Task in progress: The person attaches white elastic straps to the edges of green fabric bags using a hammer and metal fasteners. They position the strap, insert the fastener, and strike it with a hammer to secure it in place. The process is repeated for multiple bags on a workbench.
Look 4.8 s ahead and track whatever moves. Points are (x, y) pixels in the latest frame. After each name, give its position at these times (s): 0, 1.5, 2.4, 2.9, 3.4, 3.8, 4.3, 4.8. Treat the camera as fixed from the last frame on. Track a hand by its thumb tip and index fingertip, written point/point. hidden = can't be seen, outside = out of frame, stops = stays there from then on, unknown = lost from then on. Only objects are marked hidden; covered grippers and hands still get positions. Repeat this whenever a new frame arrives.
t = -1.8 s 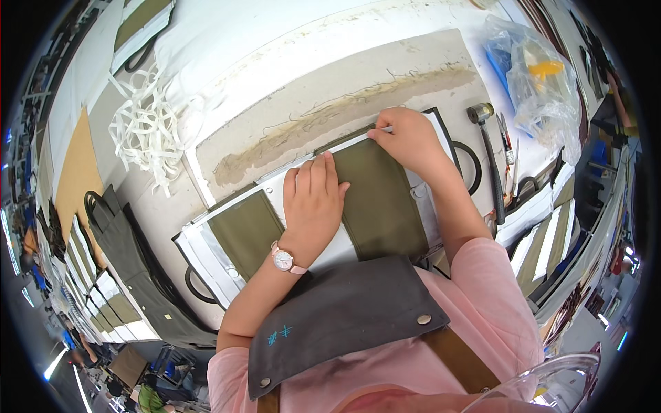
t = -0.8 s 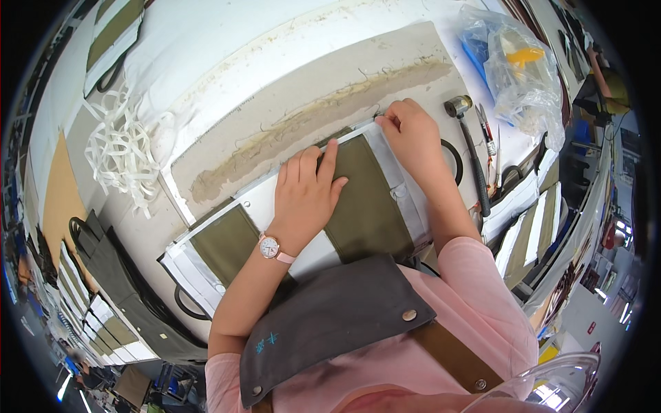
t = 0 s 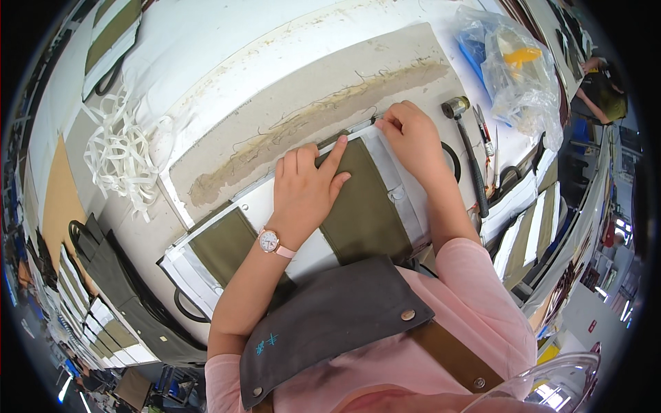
olive green and white bag panel: (303, 220) (303, 220) (303, 220) (284, 247) (271, 256) (268, 257) stops
thin white strap: (275, 174) (262, 181) stops
left hand: (343, 176)/(344, 141) (338, 179)/(341, 141) (217, 263)/(187, 244) (219, 264)/(188, 247) (211, 269)/(183, 249) (192, 269)/(177, 257) (178, 267)/(174, 254) (186, 272)/(176, 254)
right hand: (378, 124)/(389, 126) (371, 152)/(365, 130) (344, 157)/(337, 148) (207, 231)/(202, 219) (194, 236)/(185, 237) (197, 240)/(181, 242) (197, 246)/(184, 246) (195, 239)/(184, 240)

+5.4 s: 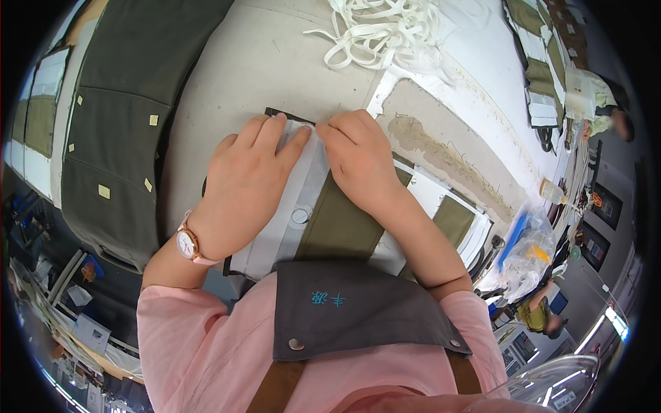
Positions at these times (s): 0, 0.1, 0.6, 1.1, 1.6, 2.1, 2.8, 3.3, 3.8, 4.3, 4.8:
left hand: (272, 162)/(304, 130) (272, 161)/(304, 129) (277, 148)/(294, 115) (296, 169)/(316, 130) (304, 174)/(328, 136) (299, 165)/(320, 130) (315, 178)/(340, 145) (305, 161)/(315, 126) (326, 181)/(352, 149) (321, 172)/(343, 140) (322, 169)/(339, 142)
right hand: (330, 146)/(322, 134) (330, 148)/(319, 132) (324, 142)/(309, 123) (340, 141)/(347, 129) (340, 131)/(341, 129) (349, 159)/(337, 139) (354, 147)/(351, 140) (347, 169)/(346, 161) (361, 149)/(360, 145) (361, 168)/(358, 149) (354, 168)/(352, 150)

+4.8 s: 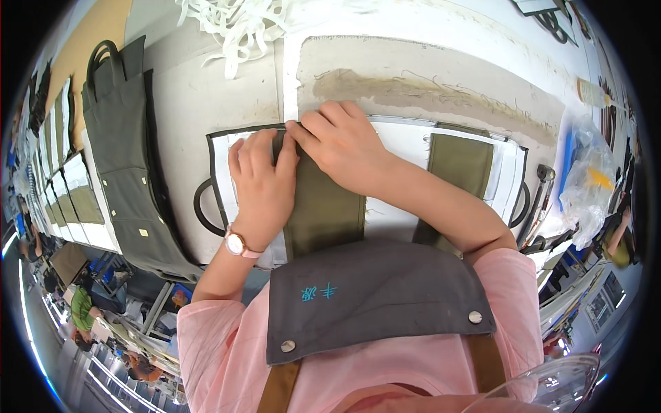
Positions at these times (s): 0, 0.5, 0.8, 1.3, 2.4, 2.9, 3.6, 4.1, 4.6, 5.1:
left hand: (289, 157)/(287, 129) (311, 164)/(320, 130) (313, 164)/(315, 130) (312, 161)/(304, 127) (344, 162)/(345, 127) (340, 159)/(334, 124) (350, 166)/(352, 132) (348, 157)/(353, 125) (346, 155)/(356, 123) (357, 142)/(361, 122)
right hand: (314, 145)/(302, 130) (349, 133)/(342, 128) (353, 142)/(341, 130) (345, 141)/(324, 127) (371, 136)/(361, 134) (367, 140)/(357, 134) (372, 124)/(366, 121) (368, 123)/(363, 119) (391, 128)/(388, 123) (391, 128)/(386, 124)

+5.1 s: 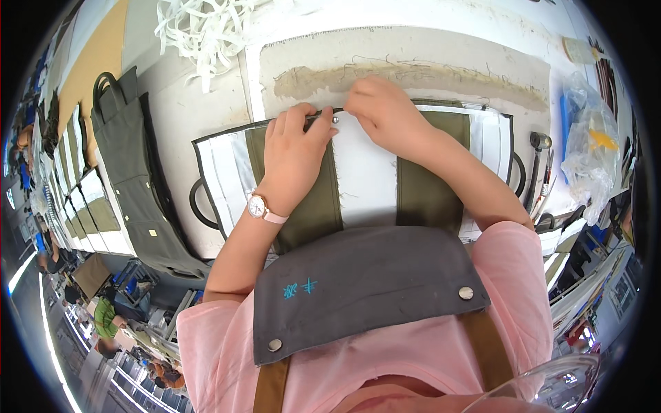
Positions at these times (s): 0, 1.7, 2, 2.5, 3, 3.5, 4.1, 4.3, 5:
left hand: (327, 132)/(327, 113) (366, 138)/(363, 106) (371, 138)/(377, 112) (385, 128)/(390, 102) (382, 134)/(399, 113) (374, 129)/(389, 106) (384, 139)/(408, 115) (386, 138)/(410, 113) (389, 137)/(404, 118)
right hand: (358, 114)/(352, 111) (395, 123)/(389, 121) (402, 116)/(396, 107) (418, 106)/(416, 97) (419, 106)/(414, 99) (410, 127)/(406, 119) (430, 114)/(424, 101) (426, 114)/(420, 105) (425, 134)/(415, 112)

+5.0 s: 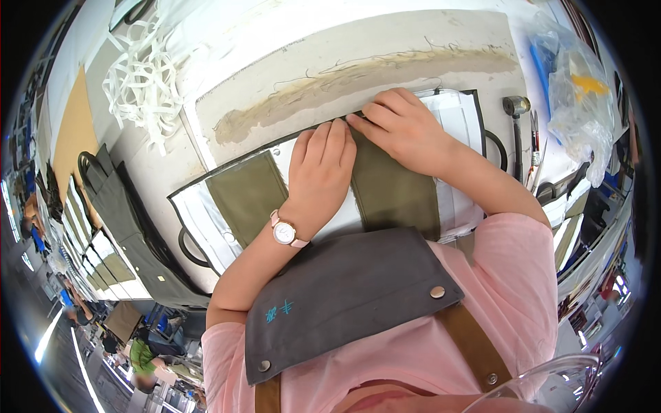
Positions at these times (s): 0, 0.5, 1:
left hand: (339, 150)/(348, 127) (368, 154)/(370, 120) (364, 150)/(365, 117)
right hand: (377, 136)/(358, 118) (398, 114)/(387, 107) (402, 128)/(396, 118)

